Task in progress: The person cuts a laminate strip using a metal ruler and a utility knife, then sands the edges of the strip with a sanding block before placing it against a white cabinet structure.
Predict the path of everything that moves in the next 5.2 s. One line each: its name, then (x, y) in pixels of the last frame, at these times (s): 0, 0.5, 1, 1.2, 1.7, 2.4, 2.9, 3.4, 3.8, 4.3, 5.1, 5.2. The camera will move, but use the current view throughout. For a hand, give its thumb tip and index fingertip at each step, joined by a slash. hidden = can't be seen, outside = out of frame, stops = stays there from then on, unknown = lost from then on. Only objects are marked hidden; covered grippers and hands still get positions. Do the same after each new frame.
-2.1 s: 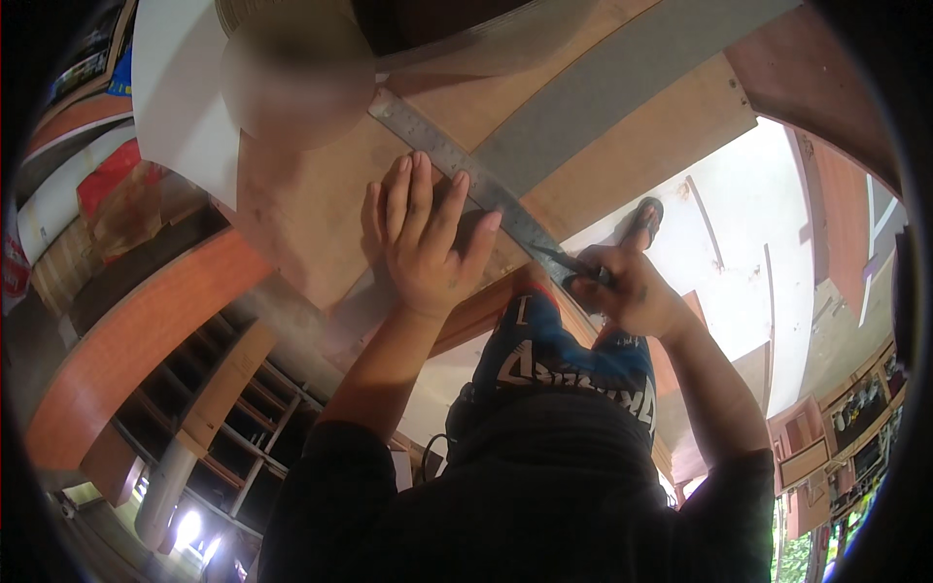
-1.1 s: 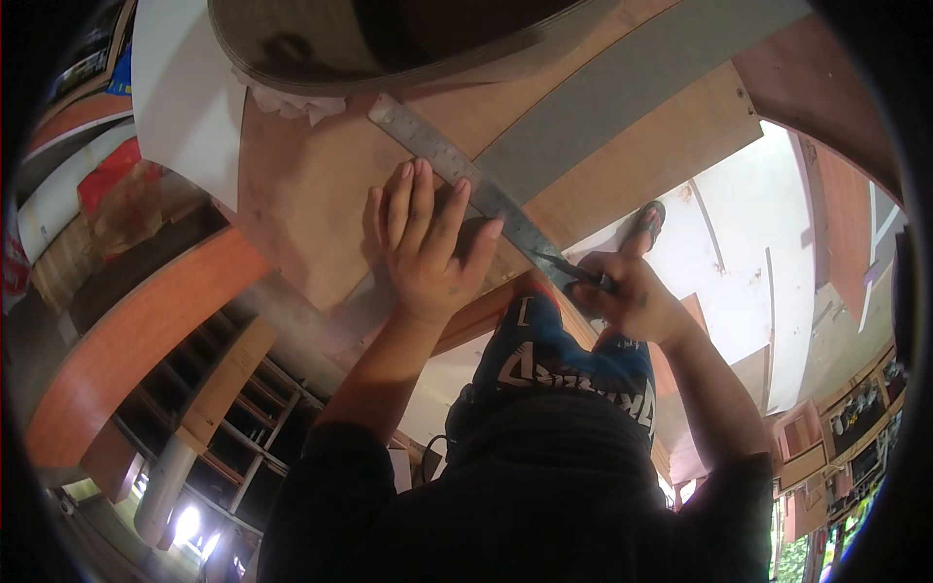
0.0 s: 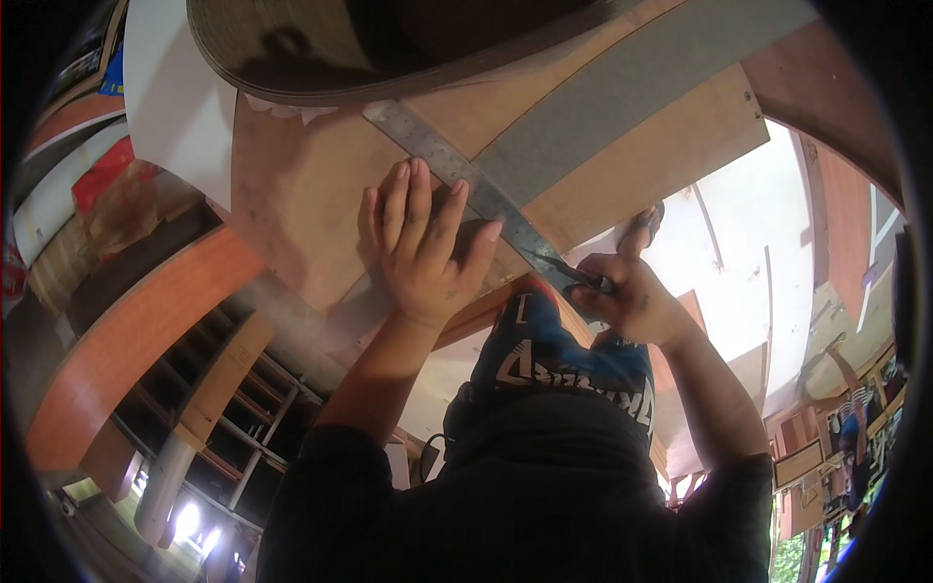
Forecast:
metal ruler: (485, 200) (486, 198) (487, 200) (486, 198) (489, 202) (490, 198) (492, 195) (502, 198) stops
black utility knife: (583, 277) (584, 275) (585, 276) (584, 276) (586, 278) (590, 276) (587, 269) (593, 254) stops
long grey laminate strip: (507, 169) (508, 167) (509, 169) (508, 168) (511, 172) (510, 167) (514, 165) (516, 154) stops
left hand: (488, 223)/(461, 179) (487, 222)/(462, 176) (489, 224)/(461, 178) (489, 224)/(462, 178) (492, 227)/(463, 180) (503, 227)/(464, 179) (507, 224)/(467, 178) (504, 215)/(468, 171) stops
right hand: (579, 294)/(580, 293) (579, 293)/(578, 292) (579, 294)/(579, 293) (578, 295)/(578, 292) (581, 297)/(580, 295) (580, 291)/(578, 290) (579, 289)/(577, 285) (578, 277)/(578, 274) stops

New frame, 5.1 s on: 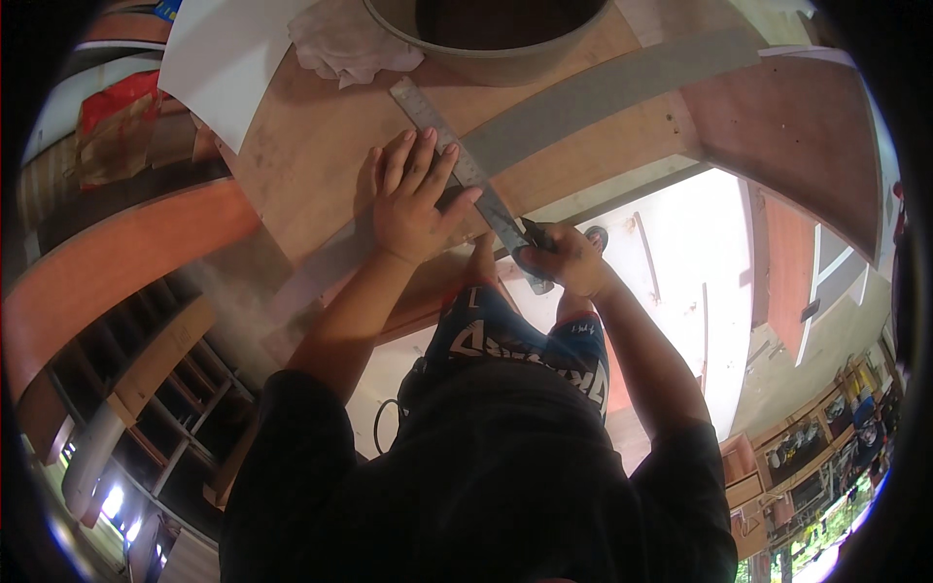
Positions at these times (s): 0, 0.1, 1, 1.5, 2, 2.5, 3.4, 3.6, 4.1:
black utility knife: (538, 236) (537, 236) (538, 236) (540, 231) (530, 180) (494, 162) stops
right hand: (524, 254)/(522, 254) (523, 255)/(522, 253) (524, 253)/(523, 255) (526, 245)/(526, 245) (531, 205)/(537, 194) (493, 190)/(513, 182) (497, 184)/(511, 184) (490, 188)/(510, 182) (499, 196)/(507, 189)

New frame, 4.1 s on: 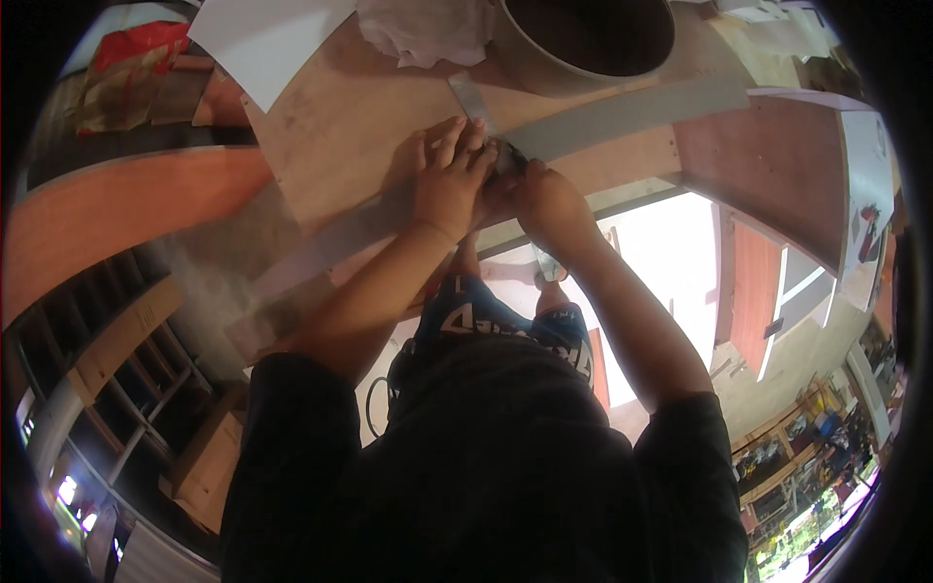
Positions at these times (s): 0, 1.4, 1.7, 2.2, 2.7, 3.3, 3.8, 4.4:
black utility knife: (519, 160) (518, 160) (534, 197) (519, 156) (515, 154) (534, 172) (517, 156) (531, 197)
right hand: (521, 187)/(527, 182) (514, 182)/(528, 181) (534, 218)/(547, 214) (523, 172)/(534, 179) (513, 170)/(524, 174) (541, 188)/(549, 198) (519, 172)/(531, 178) (533, 216)/(543, 216)

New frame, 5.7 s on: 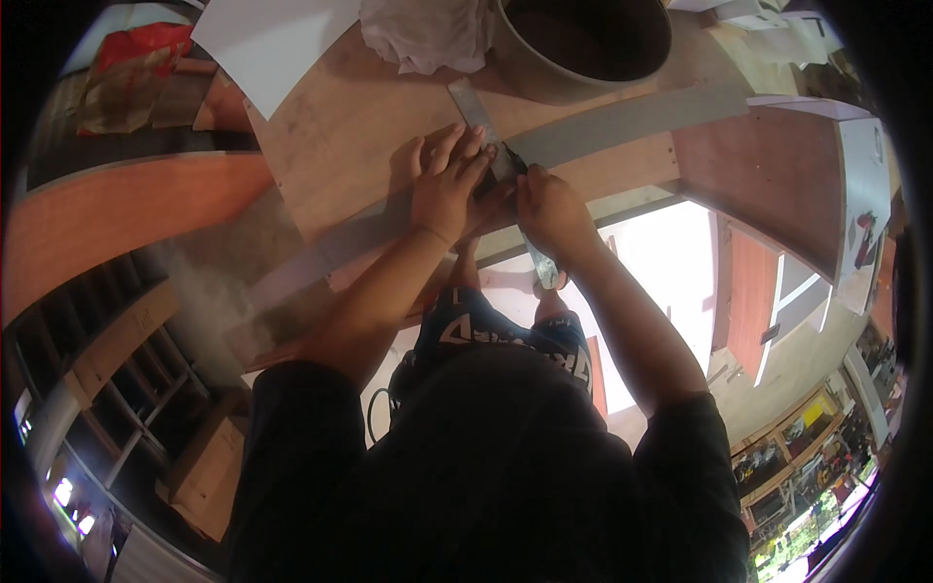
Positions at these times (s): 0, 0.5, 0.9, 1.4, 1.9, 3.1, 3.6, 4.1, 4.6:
black utility knife: (519, 165) (538, 202) (542, 188) (520, 163) (535, 202) (520, 168) (545, 209) (526, 172) (520, 166)
right hand: (521, 179)/(529, 185) (545, 219)/(555, 226) (545, 206)/(556, 212) (524, 180)/(533, 185) (535, 228)/(548, 225) (519, 188)/(530, 191) (548, 233)/(558, 235) (527, 189)/(539, 194) (515, 191)/(525, 187)

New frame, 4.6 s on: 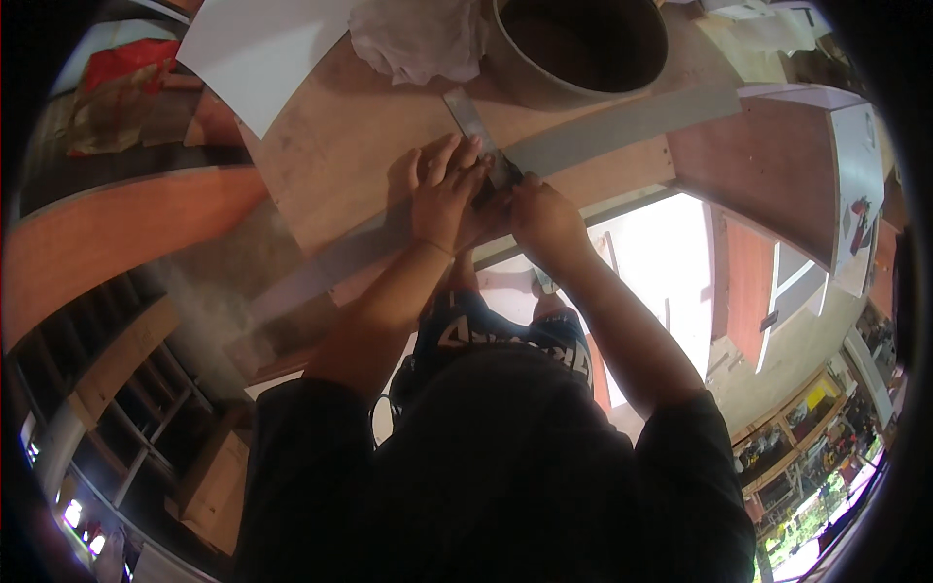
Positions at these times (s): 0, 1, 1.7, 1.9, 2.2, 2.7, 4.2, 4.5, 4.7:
metal ruler: (504, 179) (501, 182) (701, 301) (742, 267) (714, 246) (741, 280) (609, 333) (604, 355) (618, 375)
black utility knife: (516, 175) (541, 221) (666, 353) (678, 338) (726, 300) (748, 324) (595, 342) (591, 363) (600, 381)
long grey laminate strip: (525, 156) (527, 155) (526, 173) (573, 212) (615, 318) (636, 349) (700, 257) (757, 298) (796, 331)
short grey laminate piece: hidden hidden hidden hidden hidden hidden (603, 367) (599, 341) (602, 395)
left hand: (501, 192)/(489, 164) (492, 194)/(481, 155) (492, 195)/(487, 168) (518, 244)/(513, 221) (590, 343)/(585, 316) (633, 381)/(630, 352) (758, 249)/(737, 226) (821, 288)/(806, 262) (848, 323)/(841, 305)
right hand: (512, 200)/(522, 195) (522, 242)/(538, 225) (647, 347)/(651, 336) (677, 323)/(666, 291) (694, 304)/(686, 284) (720, 328)/(716, 303) (606, 333)/(602, 326) (604, 356)/(600, 349) (614, 377)/(612, 371)

